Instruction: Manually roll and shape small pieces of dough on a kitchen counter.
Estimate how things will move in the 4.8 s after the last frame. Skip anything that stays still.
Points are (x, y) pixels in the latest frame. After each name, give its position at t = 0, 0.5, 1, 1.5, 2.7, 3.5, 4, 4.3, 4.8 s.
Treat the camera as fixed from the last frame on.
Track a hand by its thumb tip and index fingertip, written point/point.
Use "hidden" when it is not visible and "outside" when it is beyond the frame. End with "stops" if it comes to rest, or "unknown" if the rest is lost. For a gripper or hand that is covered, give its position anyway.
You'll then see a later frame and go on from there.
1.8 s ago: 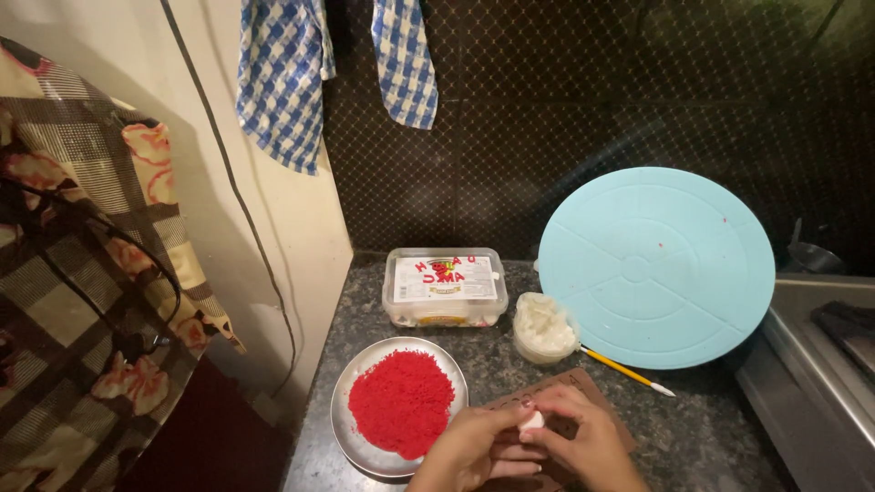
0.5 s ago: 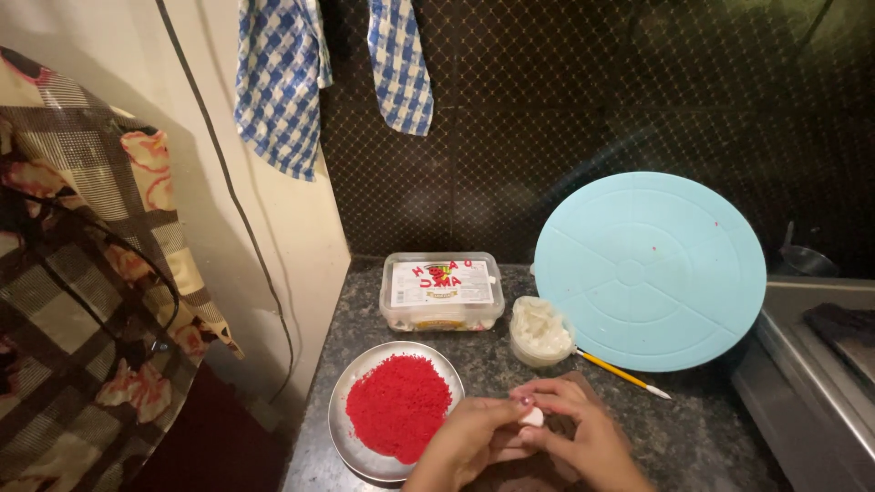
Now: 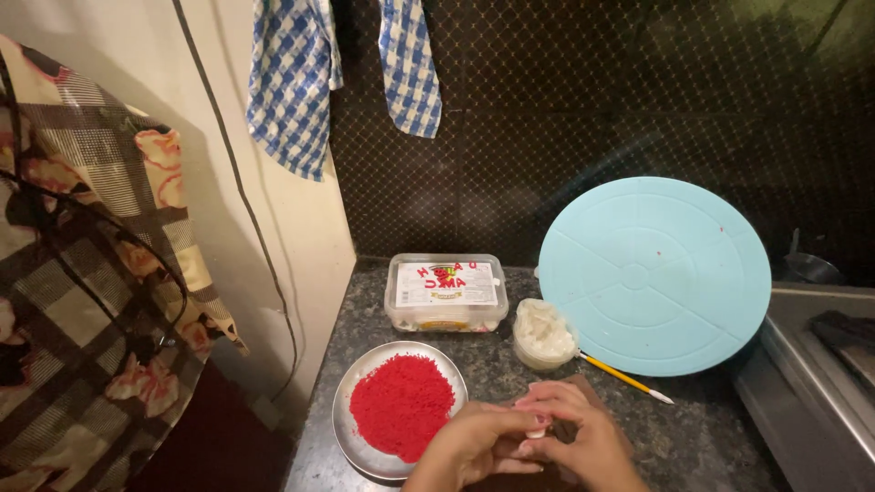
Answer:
small white dough piece: (536, 429) (529, 414) (538, 415) (525, 406) (533, 412) (537, 409) (527, 394) (529, 404) (530, 410)
left hand: (536, 420)/(542, 424) (533, 419)/(537, 423) (518, 406)/(537, 406) (509, 395)/(529, 396) (519, 394)/(538, 411) (520, 404)/(545, 402) (508, 387)/(528, 387) (525, 400)/(533, 408) (526, 401)/(532, 409)
right hand: (525, 452)/(523, 411) (520, 448)/(513, 396) (527, 439)/(520, 404) (522, 433)/(529, 357) (528, 433)/(523, 408) (530, 431)/(523, 401) (527, 414)/(526, 381) (528, 424)/(520, 390) (527, 428)/(520, 396)

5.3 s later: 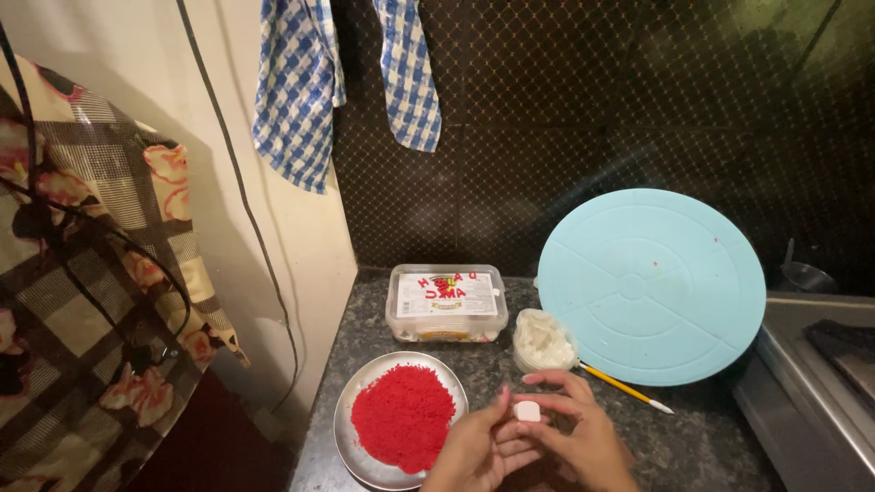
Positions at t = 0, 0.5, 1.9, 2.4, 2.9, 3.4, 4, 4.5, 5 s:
left hand: (501, 393)/(529, 405) (510, 407)/(533, 405) (519, 404)/(532, 412) (522, 412)/(530, 422) (503, 412)/(525, 418) (500, 391)/(527, 408) (526, 423)/(534, 429) (500, 402)/(525, 417) (498, 398)/(516, 394)
right hand: (527, 430)/(519, 402) (527, 431)/(518, 401) (523, 440)/(518, 401) (522, 439)/(520, 409) (518, 443)/(512, 408) (525, 433)/(519, 403) (523, 450)/(515, 411) (520, 441)/(511, 410) (526, 432)/(523, 386)

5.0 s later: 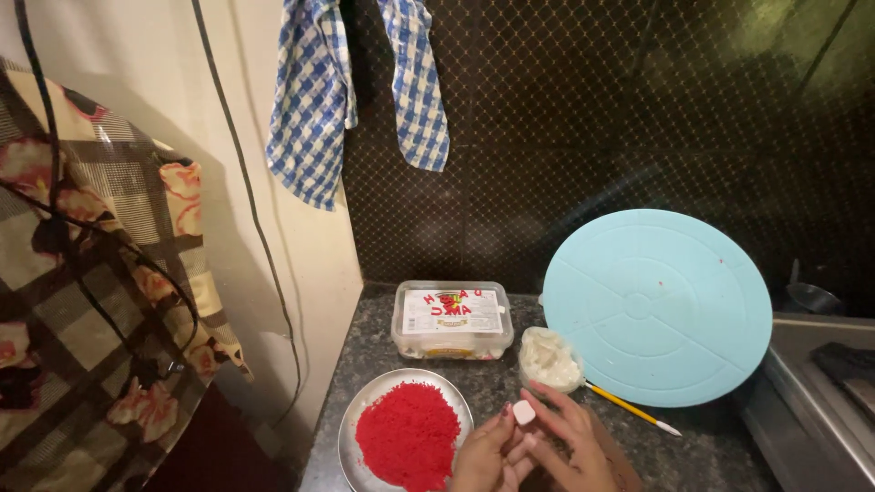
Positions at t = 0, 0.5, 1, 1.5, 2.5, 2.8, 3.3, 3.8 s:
small white dough piece: (522, 411) (522, 413) (512, 363) (473, 313) hidden hidden hidden (466, 308)
left hand: (505, 411)/(522, 407) (503, 410)/(523, 402) (485, 358)/(500, 363) (428, 286)/(441, 286) (493, 281)/(499, 269) (508, 317)/(513, 307) (503, 326)/(512, 321) (491, 349)/(483, 318)
right hand: (533, 445)/(529, 398) (519, 440)/(525, 397) (514, 382)/(509, 353) (471, 324)/(473, 307) (527, 296)/(525, 287) (530, 330)/(525, 325) (540, 346)/(534, 340) (575, 340)/(570, 341)

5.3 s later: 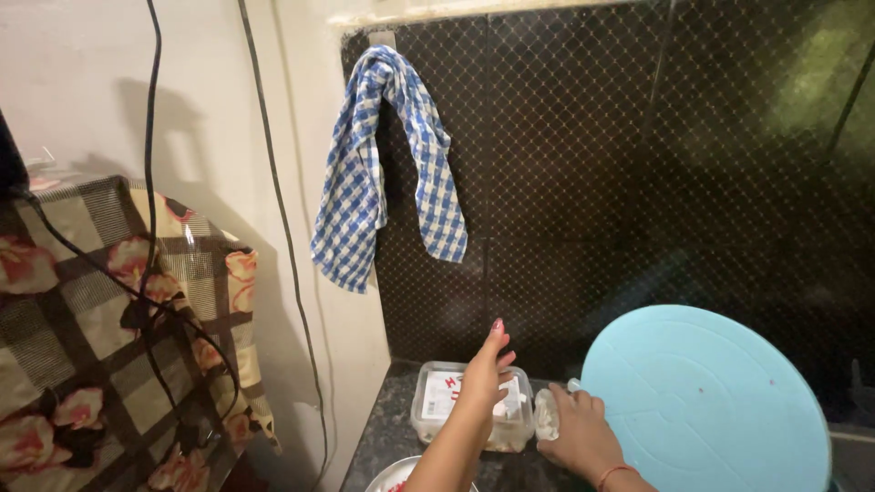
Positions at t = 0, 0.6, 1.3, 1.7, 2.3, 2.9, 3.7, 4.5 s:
light blue cake turntable: (703, 407) (703, 407) (682, 424) (708, 420) outside outside (460, 464) (454, 464)
steel plate of red crumbs: (396, 480) (396, 480) (396, 480) (396, 480) (396, 480) (396, 480) outside outside
small tub with white plastic bag: (551, 414) (569, 407) stops
left hand: (498, 327)/(506, 340) (506, 323)/(515, 335) (561, 358)/(567, 380) (576, 371)/(568, 380) (545, 403)/(559, 412) (400, 416)/(383, 437) (377, 401)/(378, 408) (370, 417)/(369, 428)
right hand: (543, 446)/(555, 384) (535, 379)/(547, 328) (709, 356)/(719, 335) (716, 332)/(736, 340) (753, 356)/(748, 372) (577, 426)/(568, 431) (510, 464)/(503, 445) (610, 467)/(605, 474)

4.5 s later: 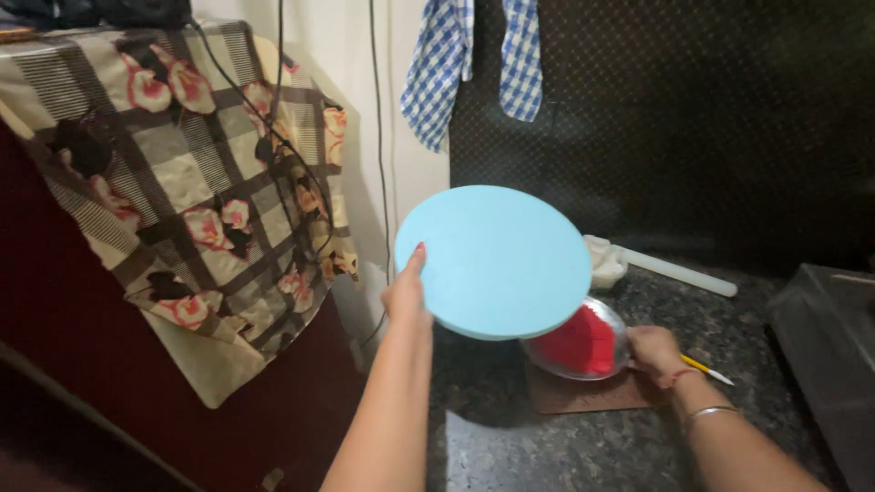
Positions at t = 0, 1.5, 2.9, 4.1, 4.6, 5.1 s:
light blue cake turntable: (494, 261) (583, 300) (566, 341) (637, 374) stops
steel plate of red crumbs: (578, 339) (573, 278) (632, 368) stops
brown silicone alphabet mold: (588, 388) (588, 388) (693, 320) (805, 201) (771, 225) (723, 268)
yellow modelling tool with white tips: (700, 366) (700, 366) (744, 286) outside outside (862, 281)
left hand: (422, 249)/(419, 263) (498, 259)/(509, 275) (483, 300)/(503, 305) (613, 243)/(586, 234) (709, 221)/(700, 217) (666, 231)/(675, 226)
right hand: (624, 333)/(618, 338) (642, 269)/(634, 271) (709, 298)/(721, 297) (860, 148)/(858, 145) outside (794, 258)/(803, 245)

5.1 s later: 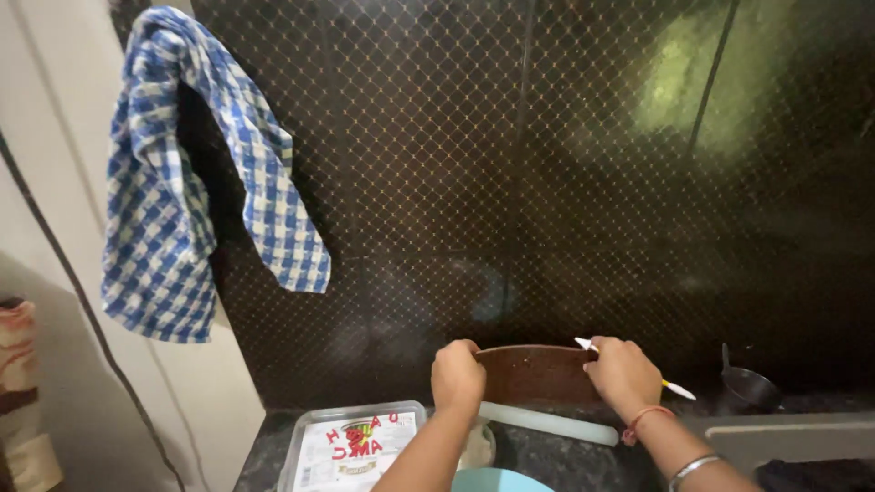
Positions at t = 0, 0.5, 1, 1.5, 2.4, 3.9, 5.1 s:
brown silicone alphabet mold: (536, 376) (529, 375) (523, 377) (525, 395) stops
yellow modelling tool with white tips: (643, 373) (639, 360) (545, 393) (565, 472) stops
left hand: (469, 360)/(477, 351) (468, 347)/(465, 351) (465, 377)/(465, 378) (443, 407)/(440, 408) outside outside outside
right hand: (585, 366)/(589, 348) (584, 345)/(587, 347) (544, 408)/(545, 397) (534, 426)/(517, 411) outside outside outside

